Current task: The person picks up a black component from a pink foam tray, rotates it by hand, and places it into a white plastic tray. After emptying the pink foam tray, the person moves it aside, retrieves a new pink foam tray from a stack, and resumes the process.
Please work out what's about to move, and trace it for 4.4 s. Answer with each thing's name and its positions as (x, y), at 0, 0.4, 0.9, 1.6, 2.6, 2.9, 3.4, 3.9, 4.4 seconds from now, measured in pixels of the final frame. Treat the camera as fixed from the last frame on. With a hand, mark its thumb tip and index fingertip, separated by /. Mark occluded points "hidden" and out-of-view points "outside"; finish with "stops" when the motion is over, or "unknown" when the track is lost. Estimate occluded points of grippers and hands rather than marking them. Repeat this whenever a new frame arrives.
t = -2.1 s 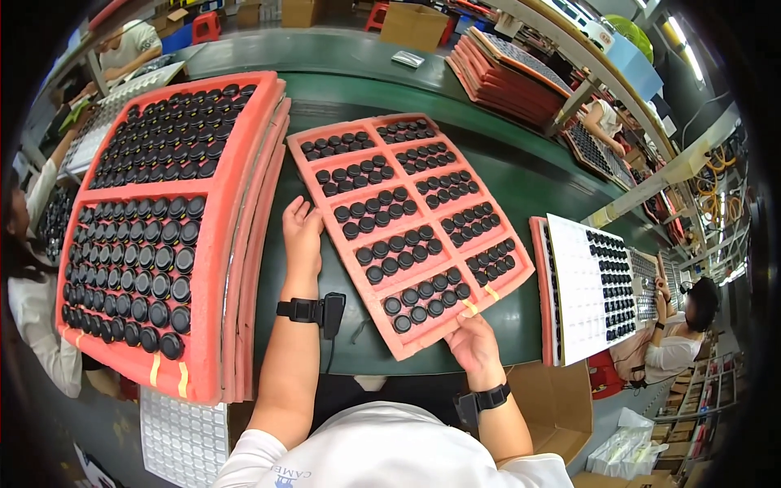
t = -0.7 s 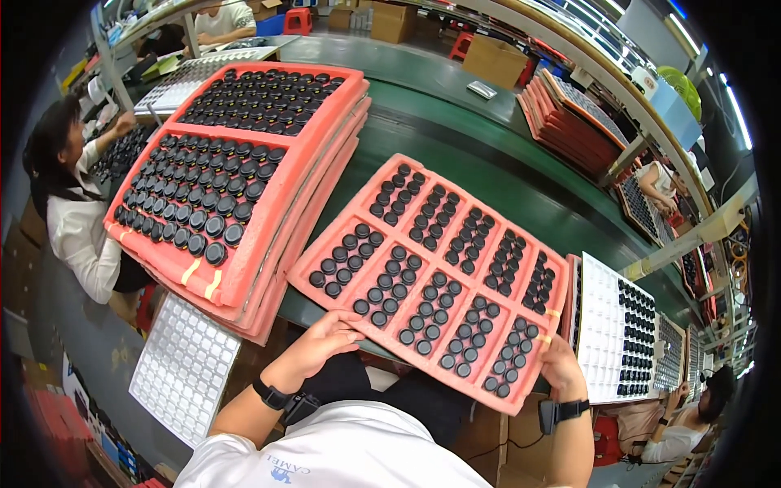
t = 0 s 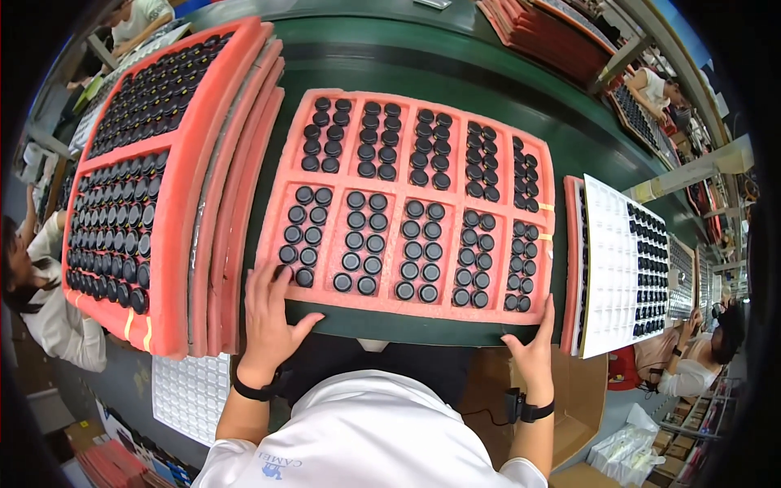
pink foam tray with ten compartments: (421, 195) (426, 191) (428, 180) (421, 183) stops
left hand: (314, 314)/(287, 272) (323, 299)/(284, 246) (324, 287)/(272, 240) (308, 297)/(274, 255) unknown
right hand: (513, 333)/(551, 294) (513, 318)/(556, 283) (512, 306)/(558, 274) (545, 307)/(569, 289) (509, 329)/(523, 317) (507, 328)/(522, 315) (507, 332)/(521, 318) (507, 341)/(523, 328) (506, 339)/(513, 331)

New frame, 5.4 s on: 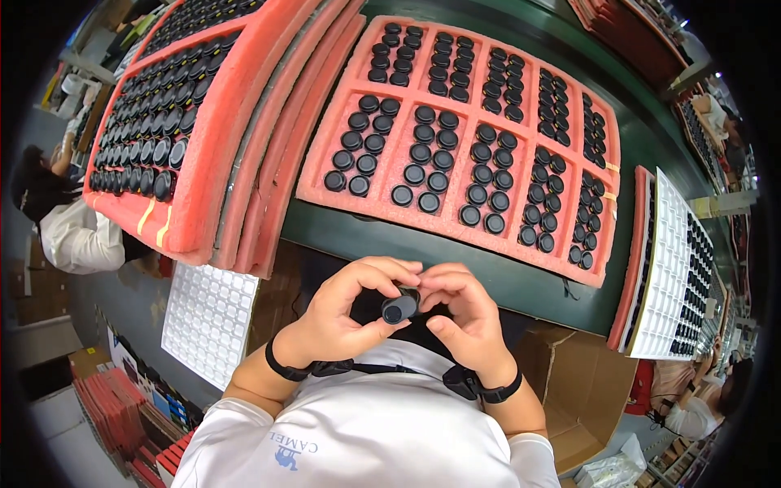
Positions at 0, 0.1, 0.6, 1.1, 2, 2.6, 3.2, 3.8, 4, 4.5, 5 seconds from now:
bunch of small black plastic caps: (400, 306) (404, 307) (413, 303) (425, 298) (436, 305) (430, 301) (423, 288) (393, 261) (386, 259) (389, 263) (388, 266)
round black component: (470, 215) (470, 215) (470, 215) (470, 215) (470, 215) (470, 215) (470, 215) (467, 213) (466, 212) (465, 216) (449, 257)
left hand: (407, 322)/(405, 284) (404, 321)/(405, 288) (411, 323)/(407, 277) (410, 320)/(411, 280) (430, 326)/(427, 283) (431, 317)/(435, 285) (428, 303)/(431, 278) (392, 256)/(407, 251) (388, 257)/(403, 250) (410, 271)/(413, 258) (415, 280)/(414, 256)
right hand: (425, 320)/(426, 280) (422, 333)/(430, 287) (422, 325)/(432, 296) (430, 316)/(440, 284) (433, 325)/(442, 296) (440, 317)/(450, 290) (440, 302)/(448, 279) (474, 224)/(477, 203) (474, 219)/(477, 203) (470, 229)/(478, 213) (456, 256)/(465, 236)

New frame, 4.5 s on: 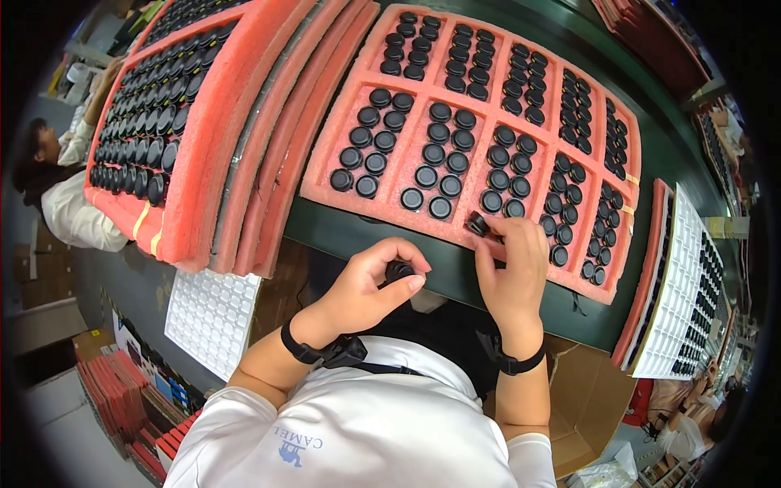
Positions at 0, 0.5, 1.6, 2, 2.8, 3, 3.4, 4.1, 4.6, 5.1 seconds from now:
bunch of small black plastic caps: (398, 273) (397, 278) (421, 299) (423, 303) (436, 327) (436, 328) (439, 326) (431, 321) (438, 307) (483, 275)
round black component: (478, 224) (461, 266) (453, 307) (453, 305) (463, 328) (465, 329) (466, 324) (457, 321) (466, 310) (645, 331)
small black cap with white logo: hidden hidden (496, 301) (499, 305) (482, 329) (480, 330) (481, 324) (471, 322) (479, 311) hidden
left hand: (419, 283)/(423, 269) (424, 295)/(424, 269) (448, 319)/(455, 290) (455, 323)/(449, 283) (458, 350)/(462, 311) (457, 347)/(463, 310) (455, 349)/(462, 309) (450, 346)/(456, 304) (455, 332)/(461, 289) (477, 286)/(489, 260)
right hand: (484, 240)/(493, 226) (468, 271)/(479, 250) (519, 283)/(479, 286) (527, 290)/(487, 282) (498, 313)/(481, 300) (505, 313)/(487, 301) (500, 316)/(488, 302) (501, 317)/(485, 285) (468, 326)/(484, 299) (643, 337)/(652, 333)

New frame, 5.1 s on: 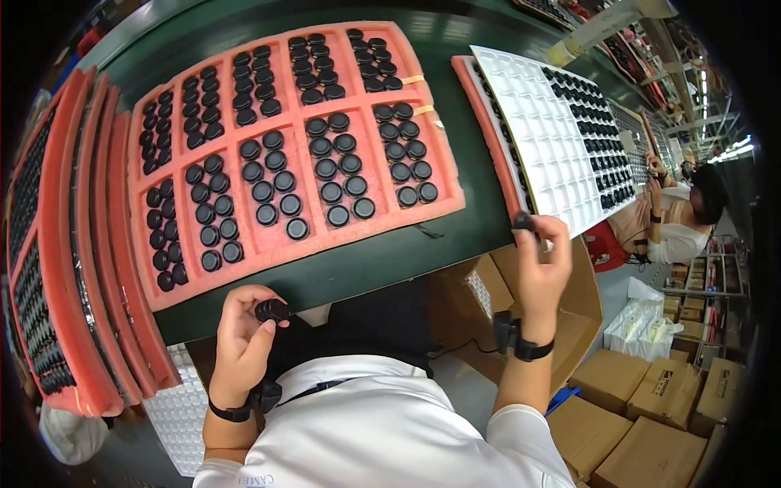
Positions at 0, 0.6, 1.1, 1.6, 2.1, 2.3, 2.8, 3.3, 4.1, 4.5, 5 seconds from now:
bunch of small black plastic caps: (272, 311) (283, 307) (277, 333) (226, 351) (202, 363) (188, 372) hidden hidden (242, 378) (235, 385) (232, 377)
round black component: (524, 223) (549, 225) (554, 238) stops
round black component: (232, 253) (232, 253) (232, 253) (232, 253) (254, 264) (251, 263) (255, 256) (268, 263) (311, 307) (306, 320) (282, 320)
small black cap with white logo: hidden hidden hidden (254, 319) hidden hidden hidden hidden hidden hidden (273, 328)
left hand: (273, 324)/(269, 293) (286, 319)/(282, 291) (291, 344)/(279, 314) (241, 361)/(227, 331) (212, 369)/(201, 347) (199, 378)/(187, 358) (186, 375)/(185, 365) (177, 364)/(177, 342) (263, 384)/(263, 354) (259, 388)/(254, 358) (226, 352)/(248, 321)
right hand: (525, 232)/(534, 221) (555, 236)/(562, 224) (339, 322)/(328, 297) (262, 336)/(252, 317) (218, 315)/(202, 300) (212, 312)/(198, 296) (213, 308)/(204, 293) (220, 316)/(218, 297) (261, 384)/(264, 355) (261, 385)/(261, 360) (279, 299)/(257, 315)

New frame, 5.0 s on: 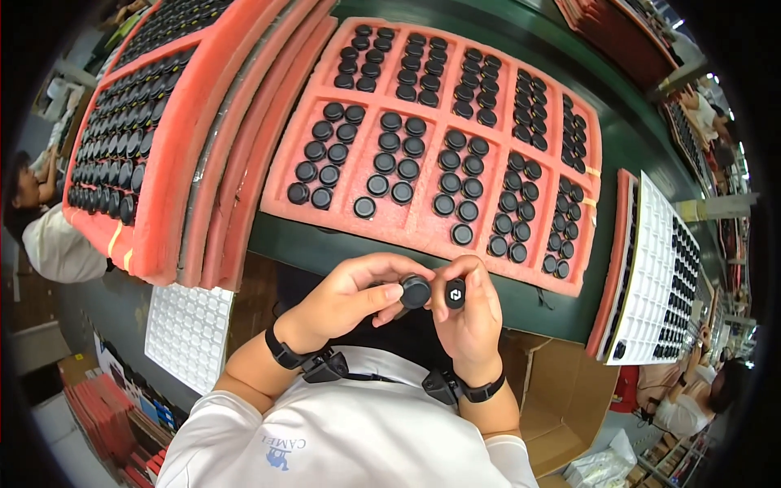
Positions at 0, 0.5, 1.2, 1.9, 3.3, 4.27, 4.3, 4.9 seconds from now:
bunch of small black plastic caps: (377, 314) (382, 305) (394, 323) (392, 323) (428, 288) (446, 301) (442, 300) (392, 278)
round black component: (414, 292) (408, 304) (417, 325) (416, 325) (608, 301) (633, 324) stops
small black cap with white logo: (455, 294) (446, 304) (456, 322) (449, 323) hidden hidden hidden hidden
left hand: (402, 290)/(426, 276) (413, 323)/(412, 285) (419, 347)/(424, 306) (418, 346)/(423, 306) (440, 304)/(449, 271) (440, 313)/(460, 280) (441, 314)/(459, 280) (394, 289)/(404, 267)
right hand: (480, 274)/(445, 275) (463, 306)/(439, 286) (471, 305)/(449, 291) (460, 306)/(441, 293) (605, 311)/(617, 305) (553, 317)/(567, 300) (524, 317)/(537, 297) (477, 255)/(484, 239)

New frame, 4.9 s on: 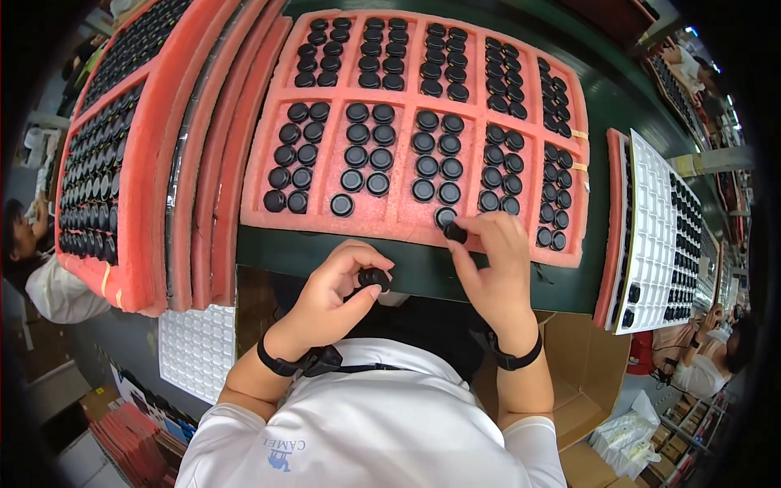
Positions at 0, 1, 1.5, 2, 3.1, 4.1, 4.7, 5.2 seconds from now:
bunch of small black plastic caps: (373, 279) (375, 318) (384, 313) (387, 321) (389, 323) (388, 315) (429, 284) (429, 291)
round black component: (445, 218) (411, 317) (410, 305) (411, 314) (412, 320) (413, 310) (631, 282) (638, 264)
small black cap with white logo: (456, 232) (448, 315) (466, 302) (432, 316) (430, 319) (433, 313) hidden hidden
left hand: (378, 290)/(385, 267) (408, 340)/(417, 301) (416, 329)/(420, 290) (420, 337)/(419, 299) (416, 342)/(417, 304) (421, 333)/(423, 291) (435, 299)/(445, 268) (438, 304)/(438, 276)
right hand: (461, 244)/(467, 227) (433, 345)/(434, 303) (493, 276)/(456, 284) (446, 318)/(437, 296) (451, 314)/(440, 298) (429, 331)/(433, 299) (634, 293)/(642, 283) (645, 272)/(652, 264)

